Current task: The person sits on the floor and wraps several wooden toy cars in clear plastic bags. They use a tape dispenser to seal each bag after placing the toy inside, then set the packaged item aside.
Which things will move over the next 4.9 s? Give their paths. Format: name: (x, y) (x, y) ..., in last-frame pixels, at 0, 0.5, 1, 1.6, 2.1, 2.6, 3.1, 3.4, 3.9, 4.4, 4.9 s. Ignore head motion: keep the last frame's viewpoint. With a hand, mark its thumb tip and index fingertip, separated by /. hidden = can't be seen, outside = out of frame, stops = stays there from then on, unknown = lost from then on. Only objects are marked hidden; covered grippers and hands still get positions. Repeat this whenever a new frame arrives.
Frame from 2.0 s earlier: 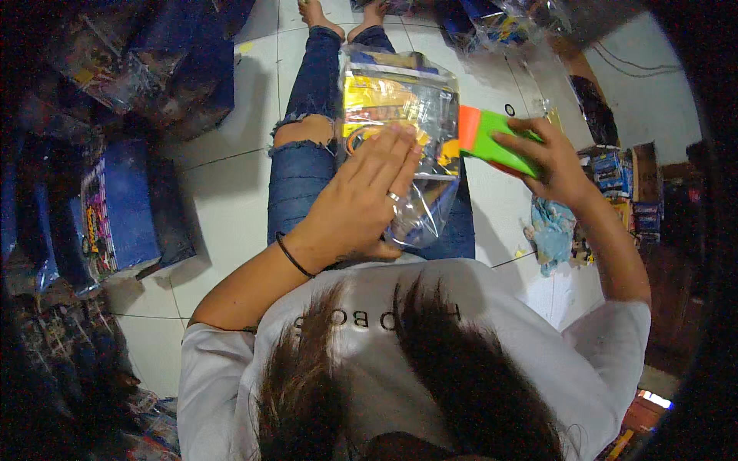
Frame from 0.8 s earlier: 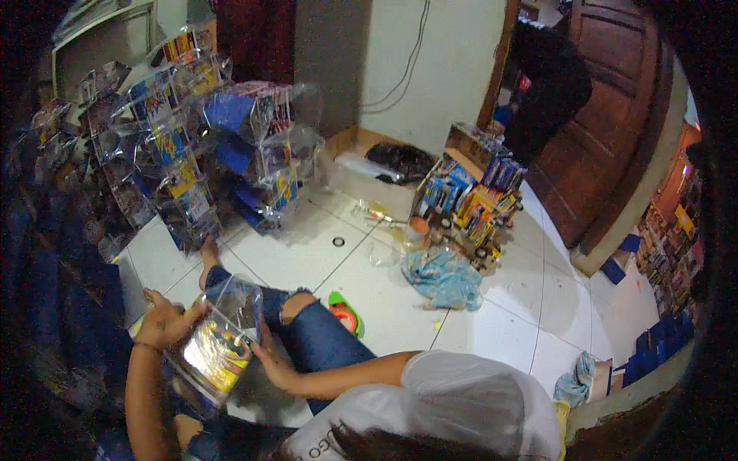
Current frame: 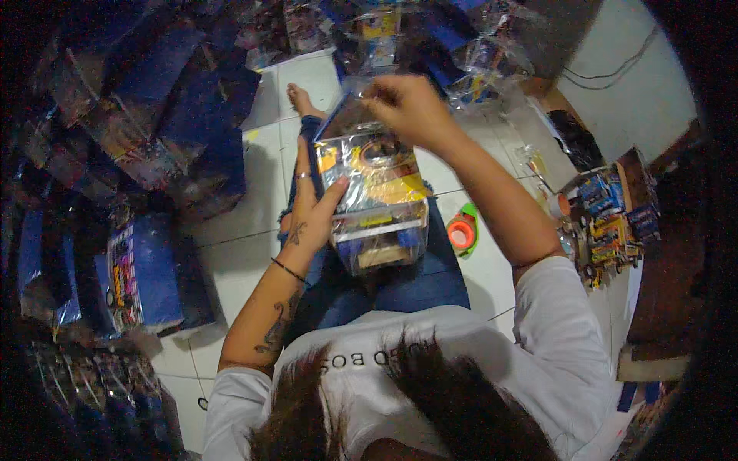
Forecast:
yellow Batman toy truck in clear bag: (372, 184) (374, 181) (379, 179) (375, 180) (375, 188) (377, 190) (376, 193) (376, 193) (386, 215) (389, 219) (374, 202)
green and orange tape dispenser: (464, 232) (464, 232) (464, 232) (464, 232) (464, 232) (464, 232) (464, 232) (467, 230) (348, 154) (346, 167) (471, 192)
left hand: (346, 181)/(307, 136) (381, 241)/(353, 144) (385, 238)/(355, 144) (382, 239)/(350, 138) (378, 234)/(384, 136) (388, 262)/(393, 183) (390, 254)/(399, 177) (391, 255)/(393, 199) (389, 240)/(389, 202) (388, 243)/(391, 202) (376, 255)/(380, 217)
right hand: (365, 121)/(373, 105) (395, 81)/(391, 62) (361, 86)/(363, 60) (382, 61)/(377, 34) (390, 233)/(382, 163) (441, 185)/(455, 153) (453, 226)/(443, 198) (461, 240)/(476, 242) (413, 155)/(383, 100) (407, 165)/(340, 159) (509, 219)/(492, 206)

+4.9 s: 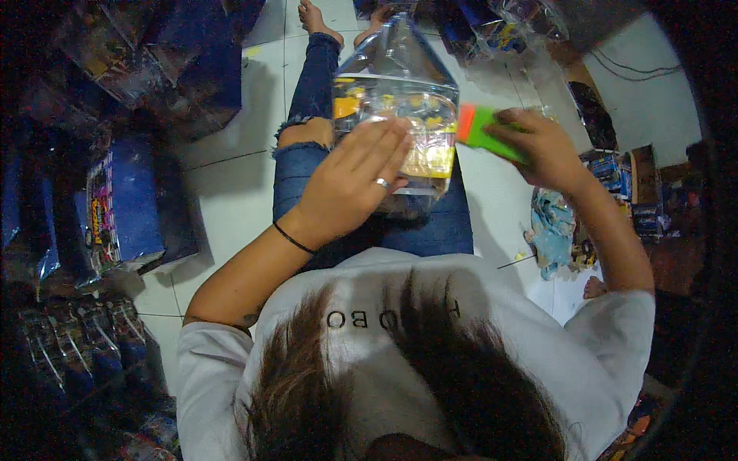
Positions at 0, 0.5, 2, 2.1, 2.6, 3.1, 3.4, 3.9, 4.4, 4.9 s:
yellow Batman toy truck in clear bag: (395, 121) (387, 95) (329, 132) (335, 132) (320, 136) (307, 134) (306, 140) (301, 146) stops
green and orange tape dispenser: (494, 133) (477, 174) (487, 182) stops
left hand: (390, 182)/(402, 139) (467, 159)/(488, 112) (326, 167)/(305, 157) (320, 147)/(297, 133) (275, 161)/(267, 157) (281, 99)/(288, 108) (294, 89)/(288, 88) (291, 82)/(292, 84) (301, 101)/(301, 107) (302, 115)/(296, 107)
right hand: (528, 170)/(513, 153) (478, 163)/(493, 149) (342, 114)/(303, 66) (315, 58)/(297, 28) (335, 67)/(325, 52) (298, 52)/(295, 40) (314, 79)/(314, 75) (318, 84)/(319, 74) (320, 102)/(316, 94) (317, 97)/(316, 89)

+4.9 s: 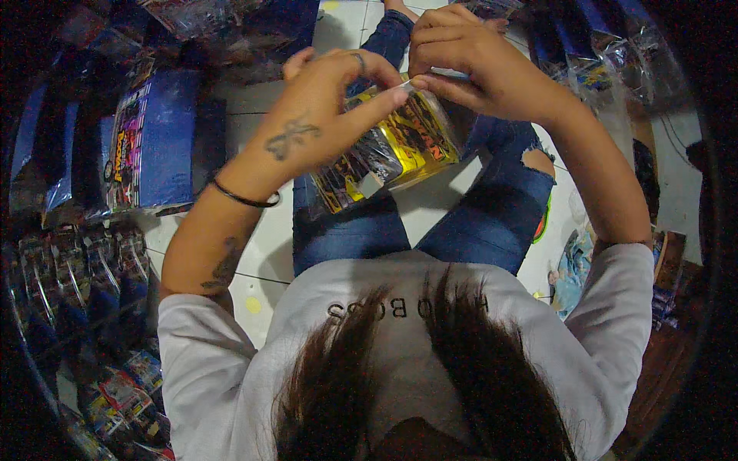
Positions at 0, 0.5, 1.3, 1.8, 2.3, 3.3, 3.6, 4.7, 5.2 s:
yellow Batman toy truck in clear bag: (390, 144) (398, 146) (406, 146) (396, 142) (412, 136) (394, 152) (412, 149) (392, 142) (405, 133)
left hand: (400, 105)/(390, 90) (399, 112)/(389, 95) (400, 117)/(390, 101) (398, 100)/(391, 96) (399, 120)/(392, 115) (403, 106)/(391, 107) (409, 132)/(401, 121) (350, 170)/(350, 163) (389, 214)/(389, 152)
right hand: (421, 89)/(421, 78) (432, 96)/(427, 80) (439, 106)/(432, 94) (438, 110)/(423, 91) (462, 90)/(467, 73) (440, 125)/(415, 104) (435, 124)/(422, 107) (399, 188)/(383, 161) (403, 188)/(388, 157)

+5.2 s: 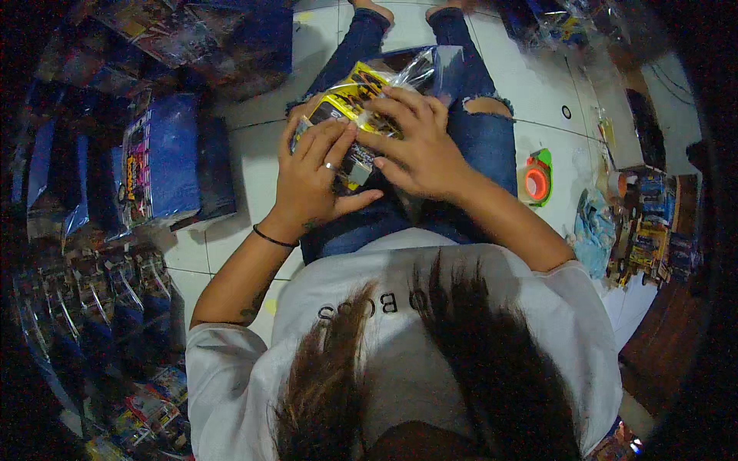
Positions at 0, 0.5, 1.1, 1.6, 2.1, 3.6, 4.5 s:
yellow Batman toy truck in clear bag: (375, 109) (376, 118) (382, 125) (369, 124) (382, 115) (387, 114) (155, 202)
green and orange tape dispenser: (535, 179) (542, 169) (336, 79) (390, 145) (431, 195) (534, 172) (534, 172)
left hand: (375, 188)/(359, 127) (392, 179)/(375, 129) (387, 186)/(376, 144) (385, 183)/(377, 144) (381, 172)/(369, 129) (297, 128)/(254, 48) (156, 316)/(151, 272)
right hand: (386, 162)/(365, 135) (545, 173)/(544, 181) (349, 60)/(333, 44) (436, 164)/(415, 114) (449, 232)/(445, 194) (451, 89)/(430, 84) (195, 126)/(184, 152)

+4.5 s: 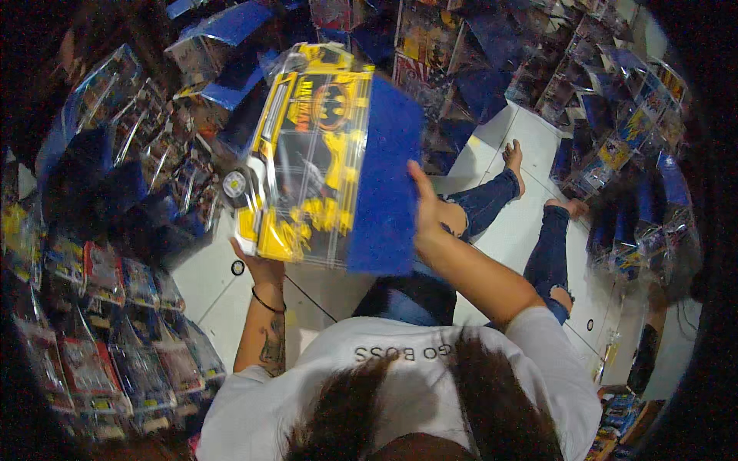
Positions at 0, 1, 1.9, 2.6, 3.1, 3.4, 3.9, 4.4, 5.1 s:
yellow Batman toy truck in clear bag: (329, 167) (301, 115) stops
Captain America toy truck in clear bag: hidden (666, 174) (666, 189) (609, 222) (539, 251) (533, 256) (547, 253) (545, 252) (535, 254)
left hand: (221, 232)/(244, 201) (575, 211)/(583, 187) (658, 177)/(643, 171) (562, 303)/(564, 288) (477, 189)/(461, 133) (473, 180)/(469, 172) (433, 121)/(441, 124) (436, 101)/(427, 111) (544, 183)/(543, 182)
right hand: (411, 159)/(377, 162) (683, 172)/(691, 174) (684, 184)/(684, 199) (640, 241)/(658, 225) (531, 305)/(541, 290) (615, 300)/(603, 297) (656, 285)/(646, 282) (659, 292)/(650, 282) (589, 308)/(607, 257)

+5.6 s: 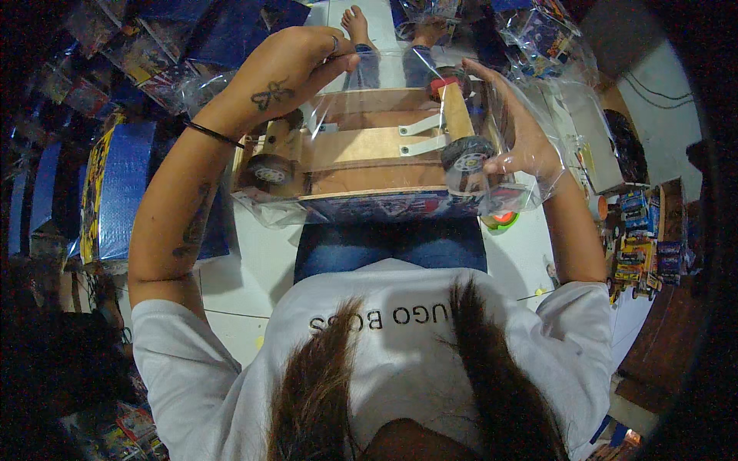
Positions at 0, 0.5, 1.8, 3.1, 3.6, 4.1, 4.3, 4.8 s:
Captain America toy truck in clear bag: (371, 150) (389, 145) (479, 55) (356, 120) (407, 126) (396, 123) (389, 117) (391, 124)
left hand: (346, 63)/(338, 61) (344, 64)/(341, 56) (275, 99)/(246, 32) (243, 91)/(267, 90) (306, 114)/(323, 106) (306, 120)/(326, 95) (306, 123)/(319, 95) (447, 181)/(417, 103)
right hand: (484, 177)/(467, 66) (481, 141)/(479, 67) unknown

